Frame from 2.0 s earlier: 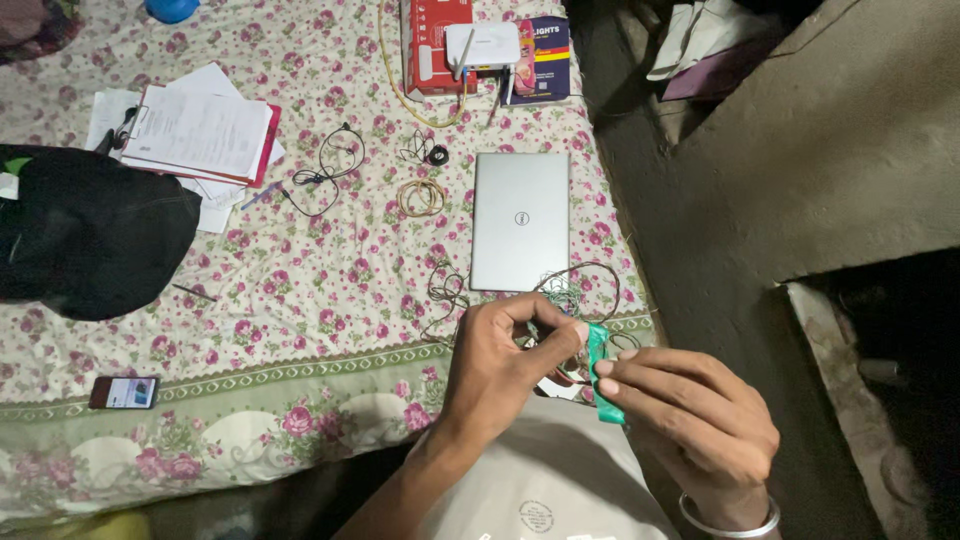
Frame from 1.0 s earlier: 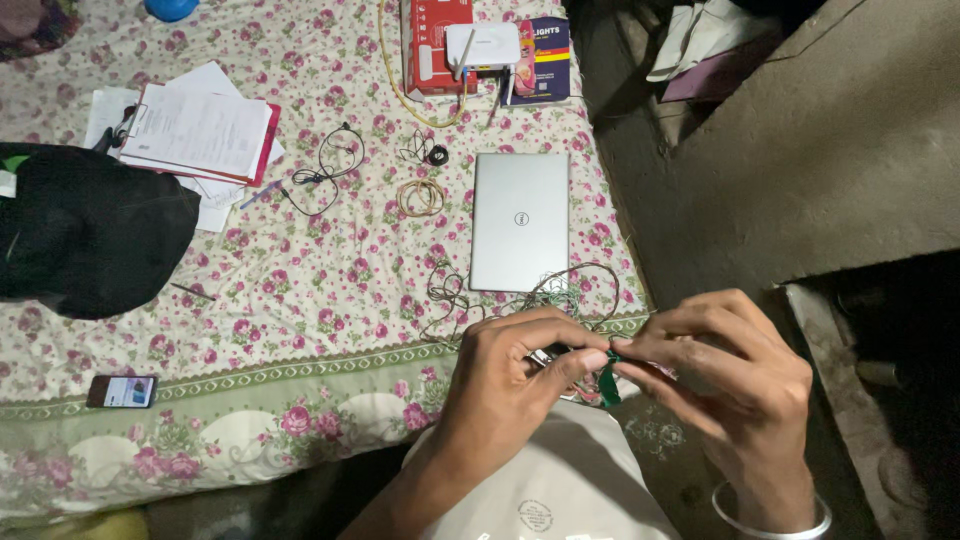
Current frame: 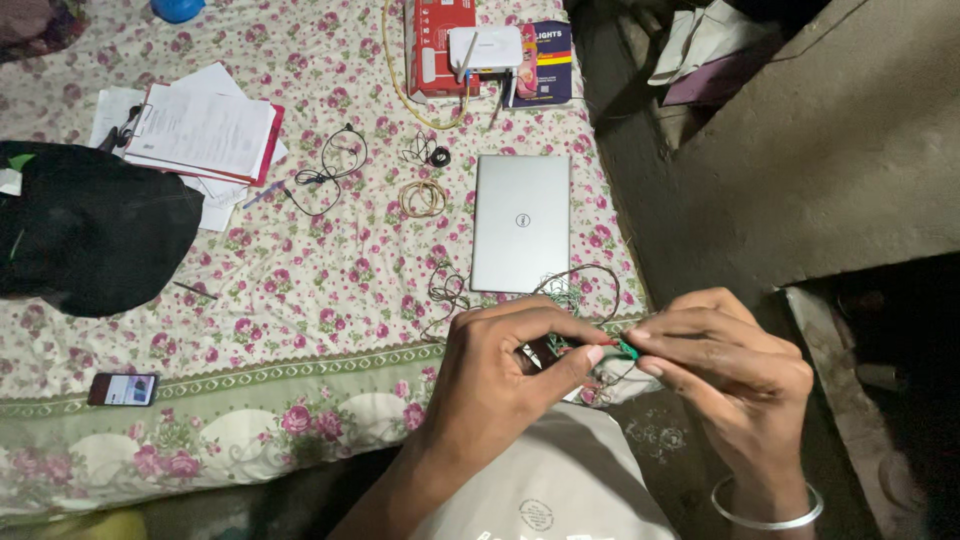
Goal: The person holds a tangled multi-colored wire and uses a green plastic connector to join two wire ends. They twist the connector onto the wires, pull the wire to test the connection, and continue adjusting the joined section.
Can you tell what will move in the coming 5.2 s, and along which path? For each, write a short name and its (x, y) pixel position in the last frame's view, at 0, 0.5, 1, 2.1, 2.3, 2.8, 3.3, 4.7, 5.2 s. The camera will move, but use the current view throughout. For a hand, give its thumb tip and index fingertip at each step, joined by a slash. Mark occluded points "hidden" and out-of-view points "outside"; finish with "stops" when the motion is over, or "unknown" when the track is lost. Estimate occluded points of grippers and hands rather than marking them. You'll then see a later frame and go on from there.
green plastic connector: (626, 349) (612, 348) (595, 339) (600, 346) (601, 349) (618, 340) (613, 355) (607, 377) (601, 369)
left hand: (598, 353)/(600, 340) (607, 360)/(603, 338) (602, 365)/(596, 358) (595, 337)/(596, 325) (595, 337)/(596, 331) (598, 340)/(604, 339) (601, 391)/(591, 377) (588, 359)/(586, 352) (590, 364)/(584, 365)
right hand: (636, 363)/(641, 332) (621, 356)/(641, 335) (614, 368)/(634, 343) (666, 339)/(659, 293) (600, 378)/(603, 344) (638, 356)/(602, 330) (621, 334)/(602, 316) (630, 383)/(632, 352) (612, 391)/(619, 361)

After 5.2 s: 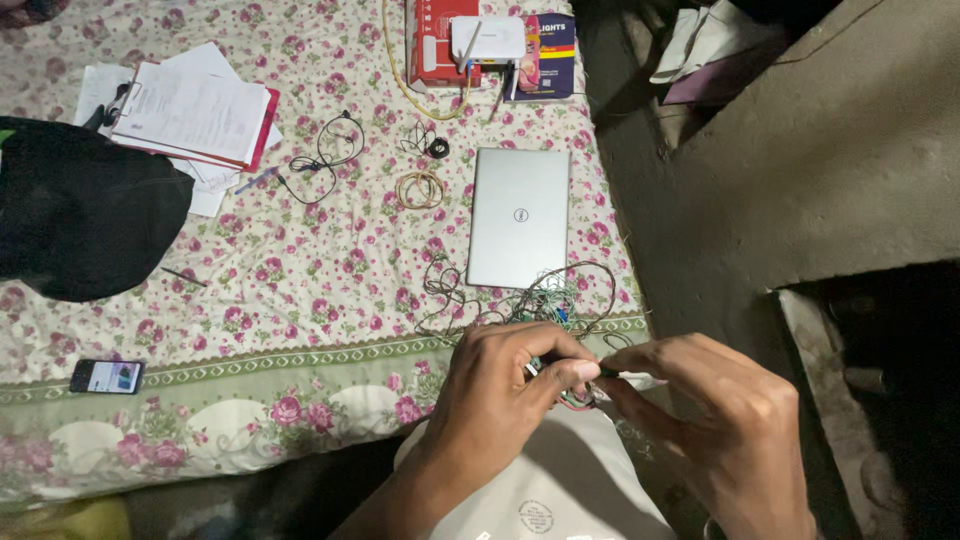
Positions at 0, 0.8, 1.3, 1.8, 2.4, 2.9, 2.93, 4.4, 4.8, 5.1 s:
green plastic connector: (607, 369) (615, 346) (618, 363) (637, 373) (650, 360) (649, 367) (649, 367) (629, 376) stops
left hand: (596, 364)/(590, 365) (595, 367)/(596, 351) (588, 377)/(591, 361) (620, 388)/(606, 377) (600, 381)/(599, 367) (612, 391)/(607, 380) (612, 392)/(608, 380) (615, 406)/(605, 390) stops
right hand: (617, 391)/(626, 361) (610, 361)/(637, 348) (649, 381)/(657, 350) (636, 397)/(658, 368) (650, 387)/(677, 353) (648, 391)/(667, 361) (649, 391)/(667, 360) (650, 401)/(653, 370) (637, 409)/(650, 372) (638, 416)/(650, 372)

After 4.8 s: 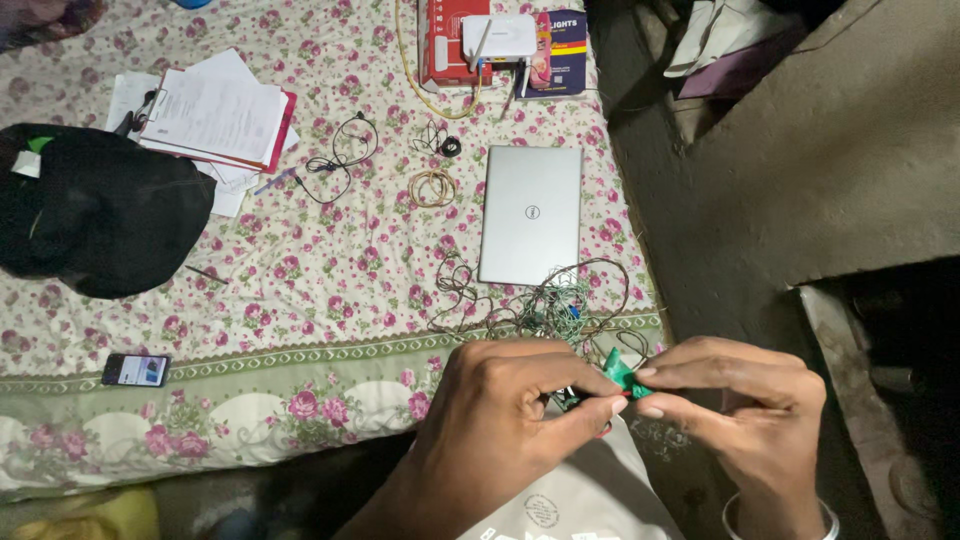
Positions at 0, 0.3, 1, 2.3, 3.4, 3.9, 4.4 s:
green plastic connector: (624, 375) (629, 377) (627, 383) (666, 381) (643, 372) (628, 391) (627, 374)
left hand: (616, 402)/(607, 393) (616, 399)/(609, 386) (607, 407)/(597, 389) (622, 400)/(616, 391) (619, 393)/(616, 387) (606, 376)/(599, 369) (605, 375)/(603, 376)
right hand: (641, 405)/(655, 368) (642, 412)/(655, 368) (636, 410)/(645, 388) (672, 420)/(678, 381) (654, 413)/(651, 343) (640, 398)/(638, 372) (628, 386)/(659, 353)

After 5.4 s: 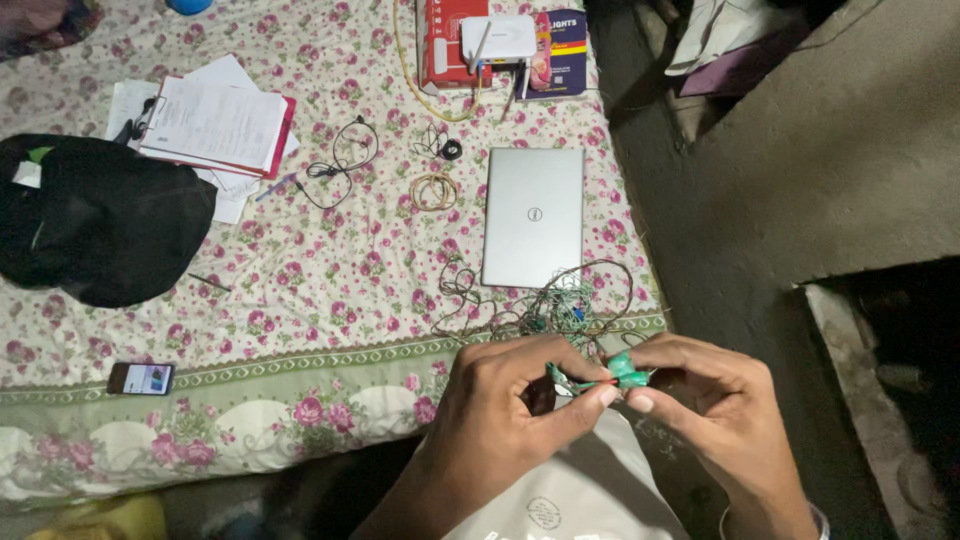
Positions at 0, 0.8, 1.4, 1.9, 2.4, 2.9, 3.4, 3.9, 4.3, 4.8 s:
tangled multi-colored wire: (567, 322) (569, 324) (574, 323) (571, 322) (573, 327) (579, 323) (582, 327) (589, 320) (610, 313) (596, 320)
green plastic connector: (626, 370) (633, 381) (615, 375) (616, 375) (611, 379) (587, 353) (591, 335) (586, 272) (604, 279) (601, 306)
left hand: (607, 397)/(592, 385) (629, 419)/(599, 386) (611, 401)/(586, 382) (614, 400)/(611, 363) (600, 384)/(604, 374) (584, 382)/(578, 348) (584, 367)/(582, 335) (467, 291)/(583, 277) (470, 285)/(604, 289) (541, 339)/(615, 316)
right hand: (630, 398)/(626, 360) (633, 399)/(640, 363) (612, 383)/(634, 356) (640, 382)/(648, 357) (662, 374)/(653, 347) (692, 363)/(666, 348) (740, 384)/(721, 381) (700, 355)/(687, 348) (705, 330)/(672, 324) (630, 337)/(629, 297)

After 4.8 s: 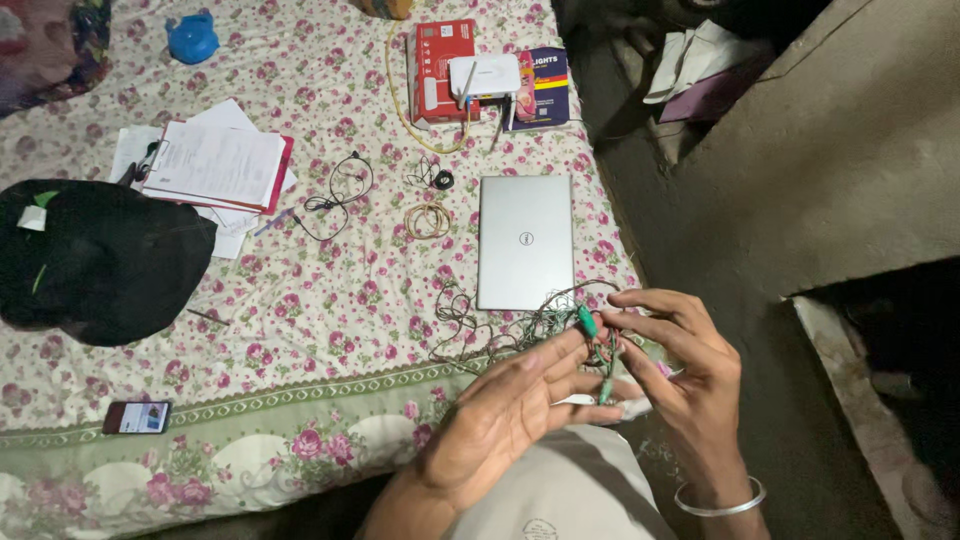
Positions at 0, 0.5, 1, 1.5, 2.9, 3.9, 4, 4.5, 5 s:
tangled multi-colored wire: (582, 333) (577, 346) (579, 341) (567, 333) (549, 329) (567, 327) (558, 325) (568, 344) (587, 347)
green plastic connector: (586, 320) (590, 321) (601, 338) (576, 333) (618, 314) (694, 285) (684, 244) (648, 313) (762, 232)
left hand: (528, 351)/(600, 328) (541, 363)/(547, 334) (567, 365)/(548, 336) (574, 355)/(579, 337) (482, 285)/(481, 272) (565, 291)/(574, 265) (527, 273)/(530, 252) (624, 360)/(638, 330) (589, 343)/(608, 337)
right hand: (617, 350)/(613, 311) (636, 346)/(634, 333) (612, 345)/(599, 337) (605, 356)/(600, 335) (706, 335)/(715, 328) (607, 340)/(604, 326) (657, 311)/(656, 297) (582, 383)/(600, 377) (685, 329)/(666, 307)

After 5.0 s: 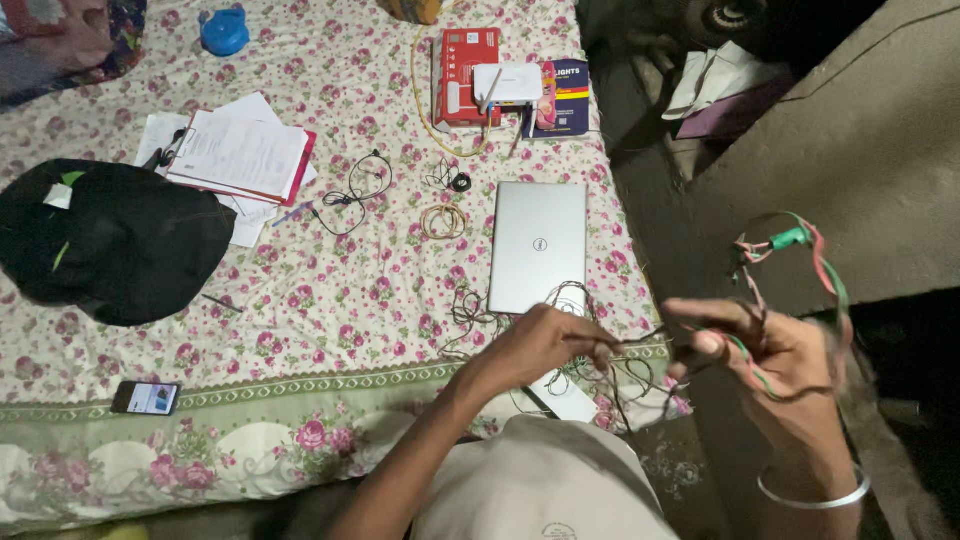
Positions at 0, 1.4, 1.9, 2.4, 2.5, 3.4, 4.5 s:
tangled multi-colored wire: (600, 353) (537, 330) (523, 325) (546, 332) (544, 335) (543, 327) (527, 337)
green plastic connector: (789, 239) (365, 308) (365, 308) (365, 308) (365, 308) (365, 308) hidden
left hand: (601, 349)/(620, 345) (580, 209)/(592, 185) (529, 198)/(541, 163) (563, 304)/(553, 289) (563, 304)/(560, 306) (333, 220)/(351, 212) (415, 246)/(433, 247)
right hand: (700, 338)/(681, 316) (575, 370)/(600, 292) (545, 321)/(548, 330) (572, 305)/(556, 308) (570, 312)/(556, 314) (847, 316)/(833, 331) (535, 332)/(540, 342)

